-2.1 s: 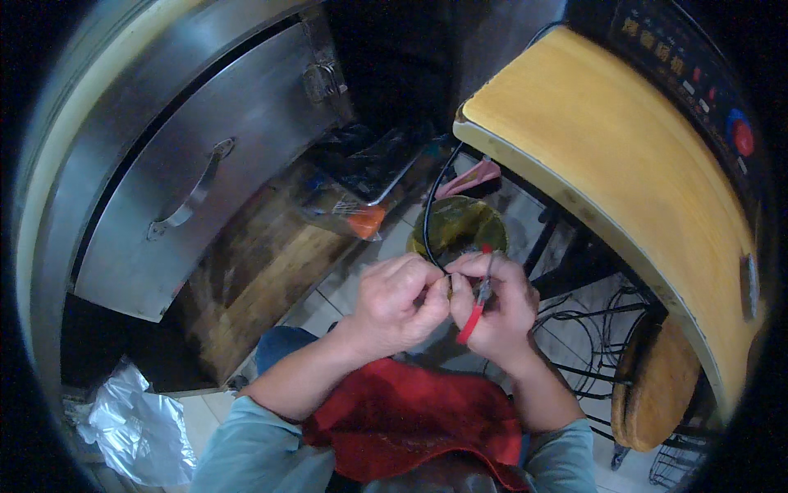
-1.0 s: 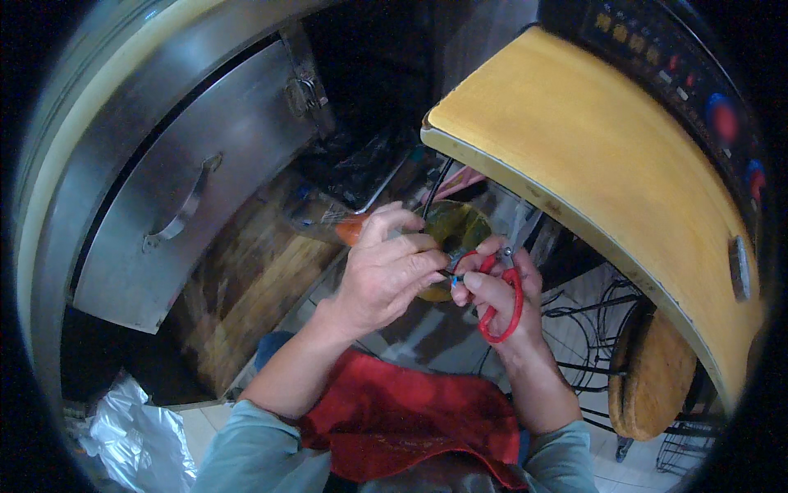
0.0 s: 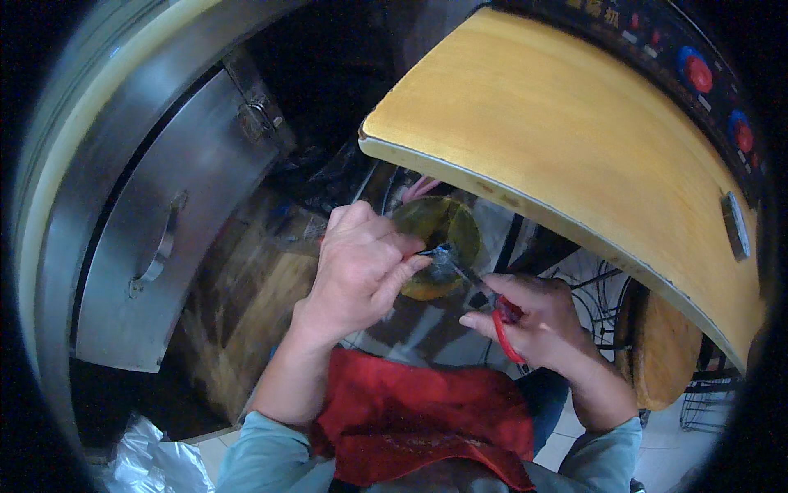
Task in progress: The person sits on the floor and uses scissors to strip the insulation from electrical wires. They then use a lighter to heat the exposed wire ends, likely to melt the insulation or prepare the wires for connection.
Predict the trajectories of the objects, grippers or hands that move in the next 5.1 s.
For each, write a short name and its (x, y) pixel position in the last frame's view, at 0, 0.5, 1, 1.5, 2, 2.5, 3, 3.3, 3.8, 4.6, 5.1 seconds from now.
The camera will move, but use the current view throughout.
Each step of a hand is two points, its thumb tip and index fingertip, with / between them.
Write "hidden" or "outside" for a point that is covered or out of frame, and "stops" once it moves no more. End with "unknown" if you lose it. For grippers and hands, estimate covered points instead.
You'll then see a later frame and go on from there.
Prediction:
red-handled scissors: (495, 304) (463, 310) (452, 317) (466, 301) (470, 289) (484, 279) (470, 294) (473, 295) (462, 339) (495, 333) (494, 326)
black electrical cable: (366, 182) (364, 189) (393, 230) (397, 229) (405, 228) (404, 231) (399, 223) (408, 221) (444, 154) (458, 194) (466, 222)
left hand: (420, 265)/(415, 249) (418, 266)/(415, 249) (424, 287)/(409, 291) (401, 279)/(403, 292) (428, 285)/(415, 294) (438, 297)/(426, 308) (416, 270)/(413, 285) (416, 264)/(414, 286) (401, 248)/(402, 265) (458, 163)/(462, 159) (466, 268)/(475, 268)
right hand: (475, 326)/(488, 287) (435, 330)/(433, 310) (429, 323)/(443, 290) (431, 305)/(442, 279) (437, 285)/(451, 254) (449, 286)/(458, 259) (431, 303)/(445, 272) (433, 311)/(442, 280) (440, 366)/(430, 342) (471, 347)/(473, 330) (471, 343)/(468, 322)

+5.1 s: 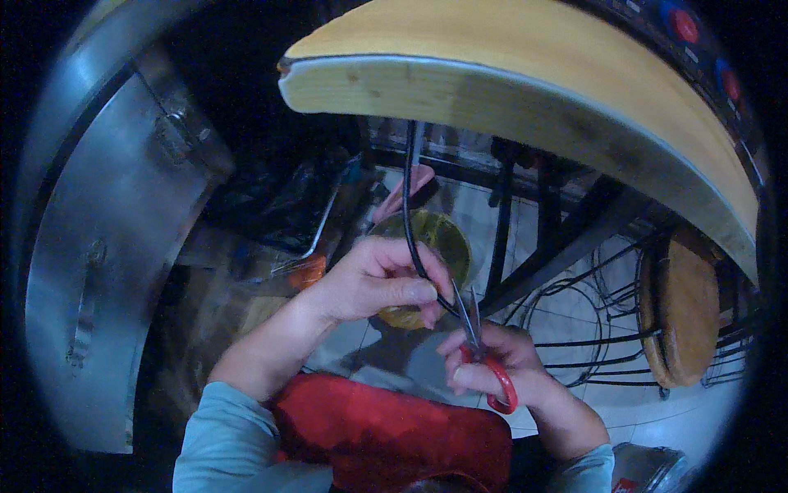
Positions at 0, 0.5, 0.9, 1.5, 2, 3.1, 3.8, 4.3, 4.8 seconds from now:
red-handled scissors: (480, 352) (435, 390) (433, 384) (435, 383) (430, 378) (447, 362) (454, 354) (468, 345) (495, 325)
black electrical cable: (408, 222) (318, 212) (336, 213) (348, 219) (351, 211) (361, 214) (399, 210) (373, 191) (390, 225)
left hand: (427, 287)/(440, 283) (349, 260)/(352, 262) (360, 264)/(362, 266) (373, 269)/(373, 271) (383, 265)/(381, 266) (401, 267)/(406, 277) (419, 272)/(416, 288) (384, 236)/(396, 261) (415, 283)/(417, 290)
right hand: (454, 380)/(446, 352) (411, 421)/(402, 396) (408, 408)/(402, 395) (411, 403)/(406, 396) (403, 400)/(400, 385) (416, 382)/(418, 370) (426, 373)/(431, 367) (436, 368)/(443, 352) (447, 335)/(469, 300)

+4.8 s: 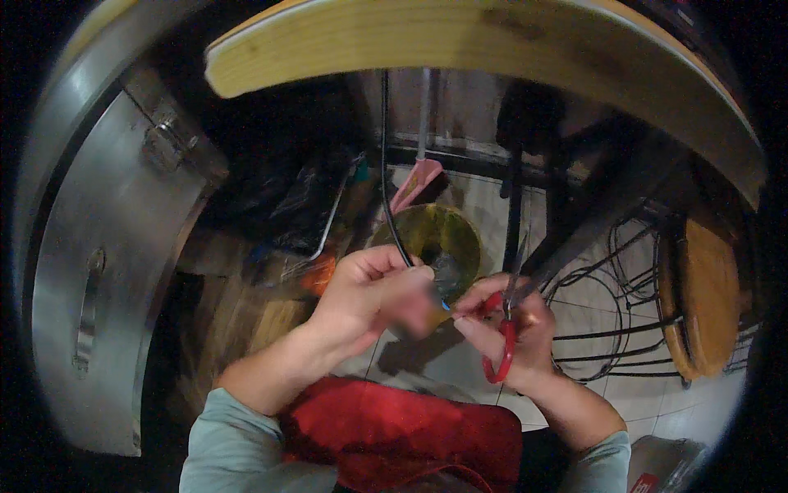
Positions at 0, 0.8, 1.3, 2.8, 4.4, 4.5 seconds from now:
red-handled scissors: (506, 313) (542, 289) (531, 293) (526, 303) (497, 315) (495, 314)
black electrical cable: (387, 210) (416, 176) (438, 183) (426, 177) (410, 219) (410, 218)
left hand: (421, 271)/(423, 279) (452, 296)/(461, 277) (464, 306)/(471, 287) (450, 306)/(464, 286) (440, 319)/(423, 324) (441, 317)/(425, 323)
right hand: (458, 325)/(478, 289) (505, 304)/(509, 267) (493, 312)/(492, 280) (487, 311)/(491, 289) (467, 311)/(479, 278) (467, 312)/(479, 280)

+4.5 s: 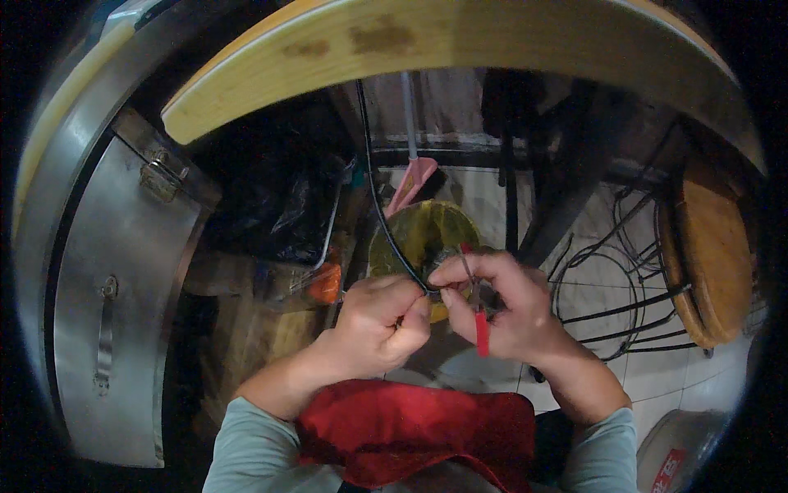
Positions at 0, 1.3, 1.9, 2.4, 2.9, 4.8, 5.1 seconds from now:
red-handled scissors: (477, 302) (497, 284) (470, 289) (464, 290) (448, 288) (706, 348) (716, 340)
black electrical cable: (379, 216) (381, 173) (343, 177) (349, 177) (347, 176) outside outside
left hand: (424, 310)/(409, 318) (432, 298)/(439, 260) (400, 249)/(399, 233) (407, 258)/(404, 244) (396, 265)/(397, 252) outside outside/(453, 485)
right hand: (450, 302)/(452, 268) (469, 298)/(467, 265) (445, 319)/(441, 279) (436, 322)/(439, 287) (420, 306)/(424, 299) (707, 344)/(714, 297) (709, 343)/(717, 296)

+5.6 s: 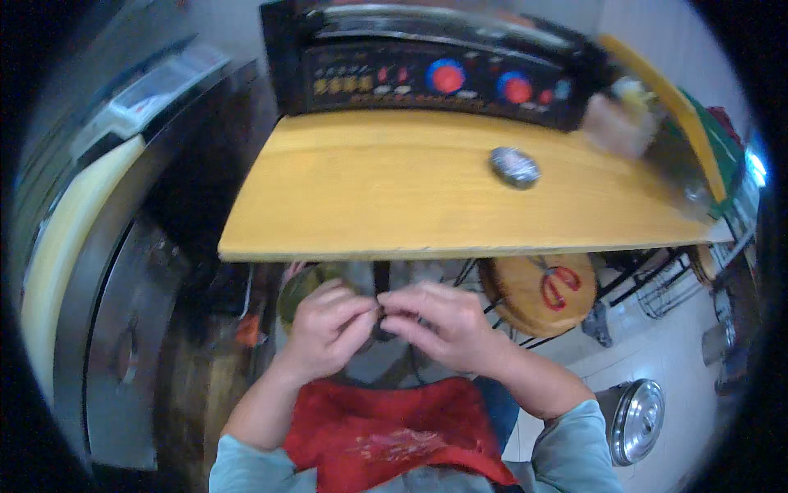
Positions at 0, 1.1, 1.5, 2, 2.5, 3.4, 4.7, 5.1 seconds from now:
black electrical cable: (380, 313) (380, 327) hidden hidden hidden hidden hidden (290, 181)
red lighter: hidden hidden hidden hidden hidden hidden (563, 463) (409, 391)
left hand: (372, 318)/(371, 312) (361, 317)/(361, 306) (322, 365)/(309, 326) outside outside unknown
right hand: (399, 325)/(396, 304) (382, 324)/(381, 310) (533, 430)/(539, 434) outside outside unknown

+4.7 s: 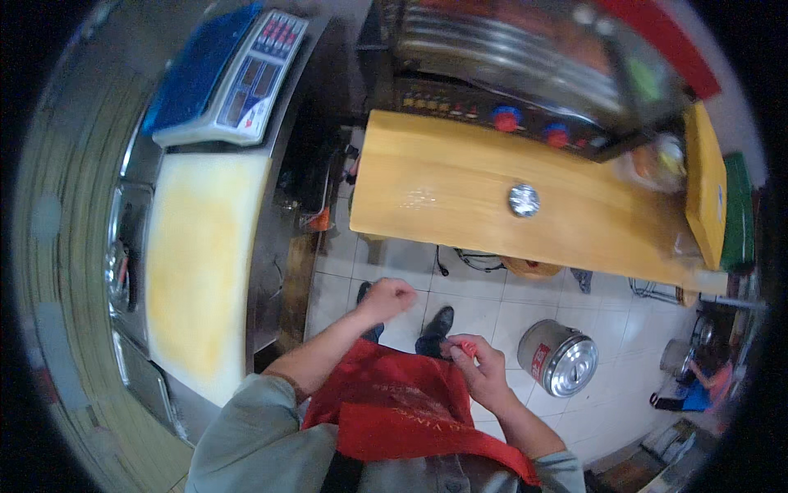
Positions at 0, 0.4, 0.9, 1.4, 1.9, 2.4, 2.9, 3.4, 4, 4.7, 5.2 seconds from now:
black electrical cable: hidden (366, 115) (377, 147) (390, 185) (405, 228) (419, 252) (414, 258) (409, 254) (413, 256) (407, 258) (405, 256)
red lighter: (467, 349) (431, 284) (433, 266) (442, 271) (438, 249) (446, 252) (436, 255) (431, 263) (432, 272) (430, 263) (424, 252)
left hand: (413, 295)/(413, 298) (361, 180)/(356, 175) (385, 162)/(382, 161) (364, 148)/(364, 151) (398, 208)/(401, 221) (413, 248)/(413, 240) (411, 256)/(415, 248) (407, 251)/(410, 245) (411, 253)/(413, 247) (405, 255)/(404, 248) (403, 254)/(401, 249)
right hand: (454, 354)/(451, 343) (423, 287)/(421, 289) (426, 267)/(426, 270) (435, 272)/(433, 273) (423, 248)/(425, 239) (428, 249)/(426, 250) (438, 245)/(424, 249) (433, 263)/(436, 246) (433, 262)/(428, 261) (430, 253)/(424, 252) (413, 254)/(420, 248)

